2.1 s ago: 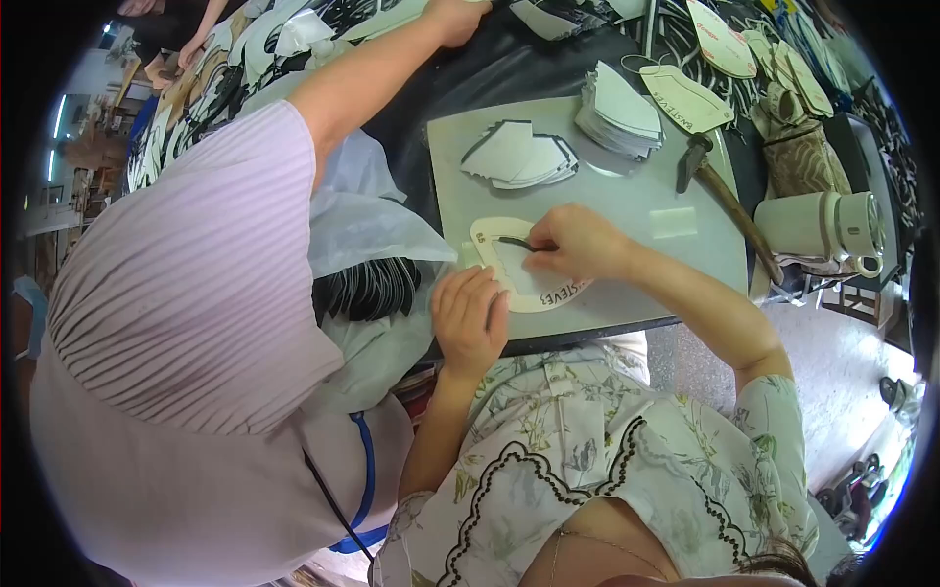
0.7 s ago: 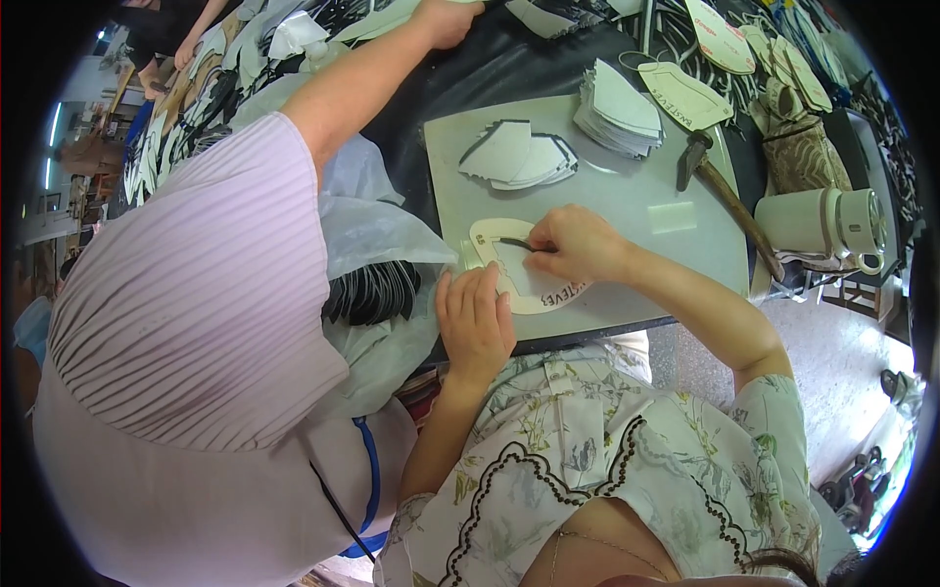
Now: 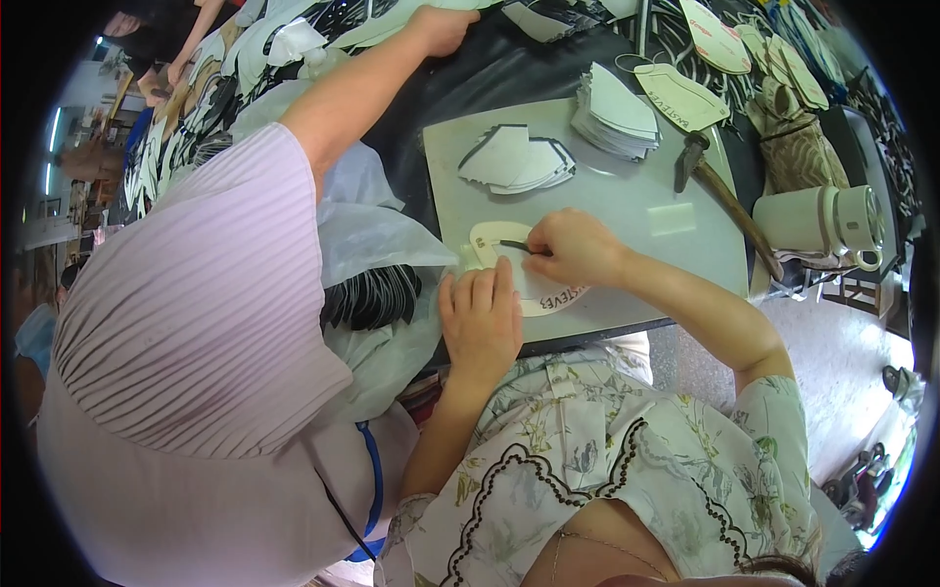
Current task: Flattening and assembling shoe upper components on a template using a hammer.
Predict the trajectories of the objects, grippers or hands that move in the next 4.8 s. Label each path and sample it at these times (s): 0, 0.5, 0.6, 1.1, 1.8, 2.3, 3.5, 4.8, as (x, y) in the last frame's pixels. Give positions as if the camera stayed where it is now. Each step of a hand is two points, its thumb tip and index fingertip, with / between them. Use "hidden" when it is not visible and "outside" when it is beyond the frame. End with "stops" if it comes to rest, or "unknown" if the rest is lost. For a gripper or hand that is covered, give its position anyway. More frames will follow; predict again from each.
wooden-handled hammer: (720, 191) (720, 191) (720, 191) (720, 191) (720, 191) (720, 191) (724, 193) (639, 289)
cream template with black lettering: (526, 271) (522, 268) (521, 267) (529, 264) (552, 285) (553, 288) (562, 286) (553, 290)
white shoe piece with black trim: (521, 269) (522, 269) (521, 269) (528, 266) (554, 288) (559, 287) (568, 288) (558, 293)
left hand: (511, 300)/(506, 259) (532, 303)/(510, 261) (535, 300)/(514, 257) (550, 305)/(548, 269) (553, 277)/(553, 265) (550, 278)/(562, 270) (548, 287)/(565, 274) (543, 290)/(553, 269)
right hand: (534, 263)/(546, 263) (557, 260)/(576, 267) (563, 260)/(580, 267) (582, 267)/(589, 246) (591, 322)/(582, 276) (591, 310)/(583, 272) (717, 198)/(718, 166) (600, 289)/(623, 277)

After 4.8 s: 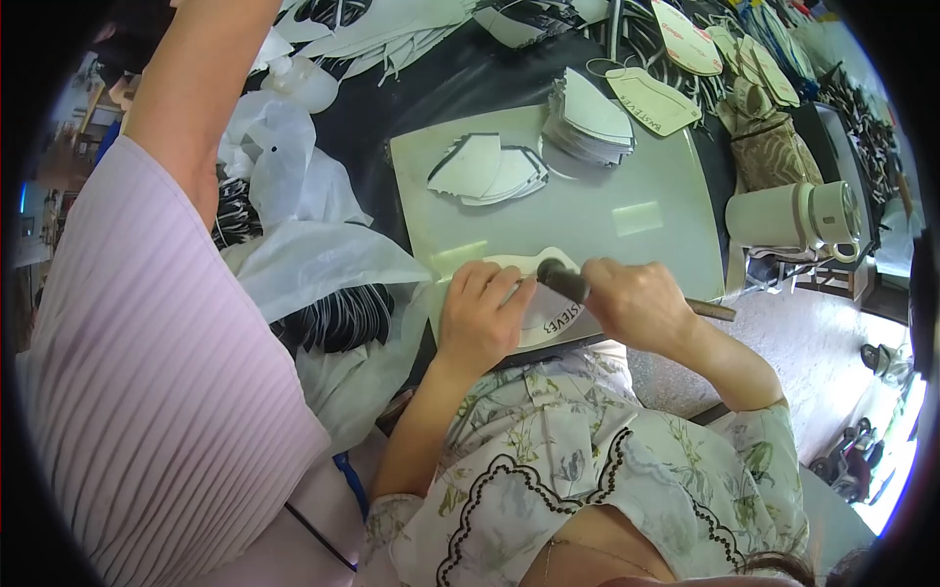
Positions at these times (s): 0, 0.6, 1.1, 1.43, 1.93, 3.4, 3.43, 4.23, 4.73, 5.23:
wooden-handled hammer: (617, 295) (610, 294) (604, 291) (603, 296) (589, 291) (574, 275) (572, 270) (579, 258) (606, 294) (598, 290)
cream template with black lettering: (529, 301) (521, 300) (515, 301) (513, 303) (509, 303) (504, 305) (503, 305) (509, 302) (506, 286) (481, 282)
white shoe piece with black trim: (535, 304) (528, 305) (523, 304) (521, 306) (517, 308) (512, 308) (511, 308) (514, 303) (510, 287) (489, 277)
left hand: (519, 301)/(528, 280) (511, 303)/(519, 283) (509, 299)/(512, 281) (508, 300)/(505, 282) (510, 303)/(503, 283) (505, 304)/(492, 283) (505, 304)/(492, 283) (496, 295)/(469, 278) (490, 276)/(476, 255) (545, 278)/(544, 271)
right hand: (576, 297)/(600, 284) (569, 300)/(592, 287) (567, 301)/(586, 288) (569, 299)/(583, 286) (557, 297)/(575, 283) (530, 282)/(557, 266) (529, 282)/(556, 265) (554, 283)/(570, 265) (576, 301)/(594, 288) (573, 296)/(586, 286)

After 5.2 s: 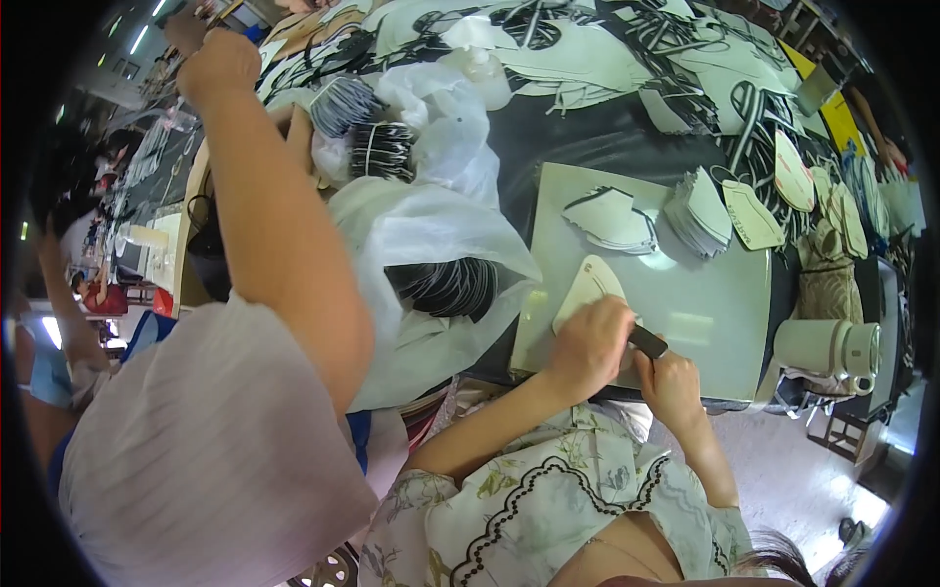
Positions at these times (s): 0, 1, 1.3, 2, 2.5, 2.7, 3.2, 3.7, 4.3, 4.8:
wooden-handled hammer: (660, 354) (660, 352) (661, 345) (530, 258) (561, 65) (566, 58) (454, 89) (637, 71) (491, 322) (421, 310)
cream template with black lettering: (590, 301) (581, 327) stops
white shoe piece with black trim: (592, 302) (597, 321) stops
white plastic bag of shoe pieces: (433, 282) (433, 282) (403, 274) (383, 283) (322, 286) (302, 299) (369, 289) (458, 255) (394, 269) (387, 247)
left hand: (625, 325)/(629, 318) (391, 275)/(320, 251) (461, 304)/(454, 267) (330, 375)/(283, 350) (170, 375)/(165, 324) (153, 391)/(155, 357) (494, 297)/(479, 249) (461, 263)/(465, 218) (401, 401)/(408, 372) (336, 257)/(322, 263)
right hand: (635, 354)/(647, 350) (640, 351)/(650, 351) (641, 345)/(651, 344) (475, 259)/(502, 229) (500, 47)/(512, 31) (495, 51)/(511, 33) (377, 133)/(410, 108) (543, 88)/(551, 49) (456, 340)/(435, 332) (386, 313)/(380, 310)

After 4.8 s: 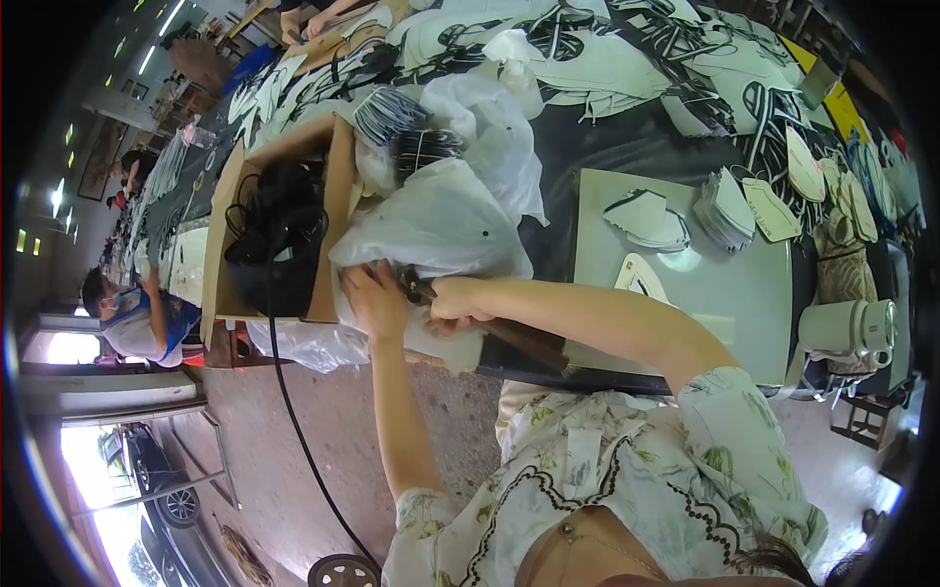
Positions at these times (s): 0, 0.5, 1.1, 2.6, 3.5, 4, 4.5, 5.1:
wooden-handled hammer: (467, 313) (706, 282) (690, 334) (683, 326) (705, 314) (712, 330) (707, 341) (702, 341)
cream template with black lettering: (640, 286) (640, 286) (650, 302) (631, 305) (625, 305) (625, 305) (638, 318) (633, 319)
white shoe piece with black trim: (639, 289) (639, 289) (639, 289) (553, 289) (570, 275) stops
white shoe piece with black trim: hidden hidden hidden hidden (615, 224) (623, 302) (632, 303) (637, 314)
left hand: (381, 263)/(367, 269) (464, 296)/(426, 274) (626, 312)/(613, 278) (521, 268)/(520, 259) (604, 209)/(602, 206) (628, 303)/(622, 298) (636, 298)/(636, 289) (643, 319)/(649, 302)
right hand: (433, 316)/(427, 314) (677, 280)/(663, 272) (667, 323)/(669, 320) (657, 335)/(672, 320) (687, 312)/(706, 299) (691, 320)/(693, 317) (686, 323)/(698, 335) (683, 322)/(679, 320)

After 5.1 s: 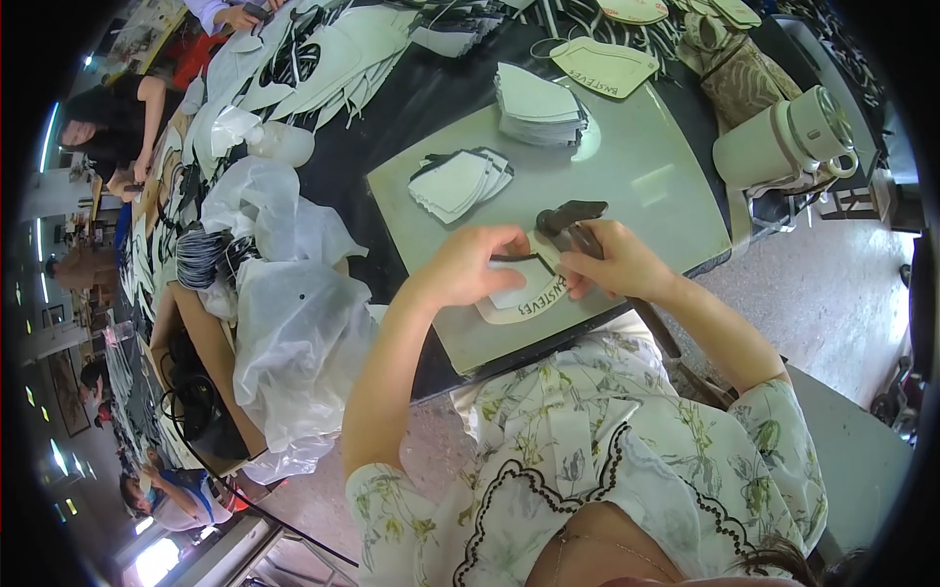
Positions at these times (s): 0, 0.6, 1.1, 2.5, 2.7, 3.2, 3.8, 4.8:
wooden-handled hammer: (602, 261) (592, 264) (583, 266) (610, 235) (605, 272) (614, 273) (612, 267) (591, 263)
white shoe piece with black trim: (510, 279) (510, 278) (509, 279) (513, 281) (508, 280) (523, 289) stops
left hand: (519, 281)/(518, 257) (520, 284)/(523, 260) (507, 276)/(491, 236) (555, 345)/(538, 296) (548, 334)/(536, 294) (508, 285)/(498, 269) (517, 283)/(524, 271) (511, 296)/(518, 273)

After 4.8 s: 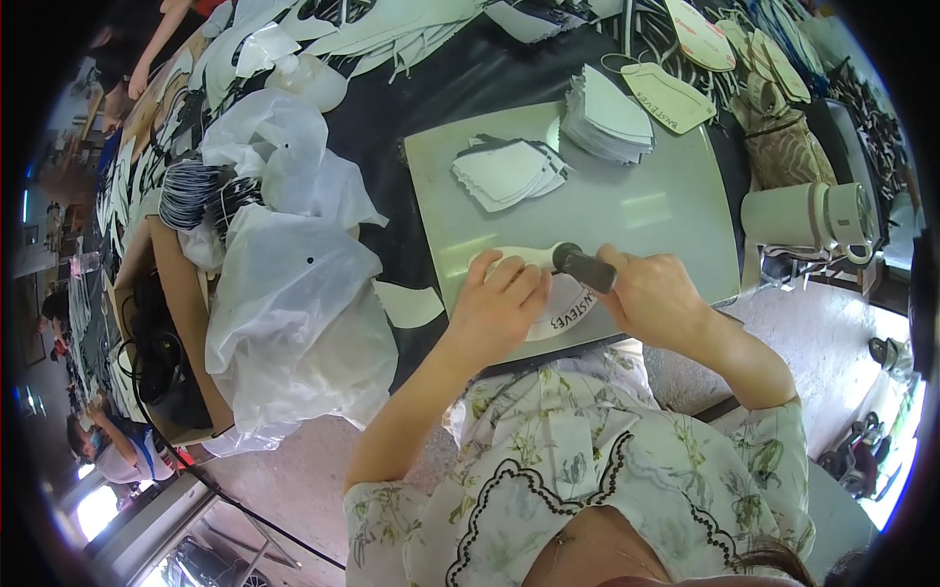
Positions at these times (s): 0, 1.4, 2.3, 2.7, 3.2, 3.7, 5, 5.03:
wooden-handled hammer: (620, 283) (612, 287) (598, 283) (594, 280) (585, 270) (575, 271) (585, 256) (587, 254)
white shoe piece with black trim: (549, 298) (534, 299) stops
left hand: (531, 299)/(544, 277) (517, 301)/(521, 274) (510, 306)/(511, 278) (506, 302)/(505, 274) (506, 298)/(504, 275) (506, 300)/(484, 268) (495, 292)/(488, 247) (495, 291)/(489, 250)
right hand: (592, 286)/(615, 273) (564, 294)/(589, 278) (559, 288)/(585, 275) (551, 287)/(580, 273) (540, 278)/(569, 264) (533, 274)/(553, 260) (532, 269)/(554, 254) (535, 266)/(555, 252)

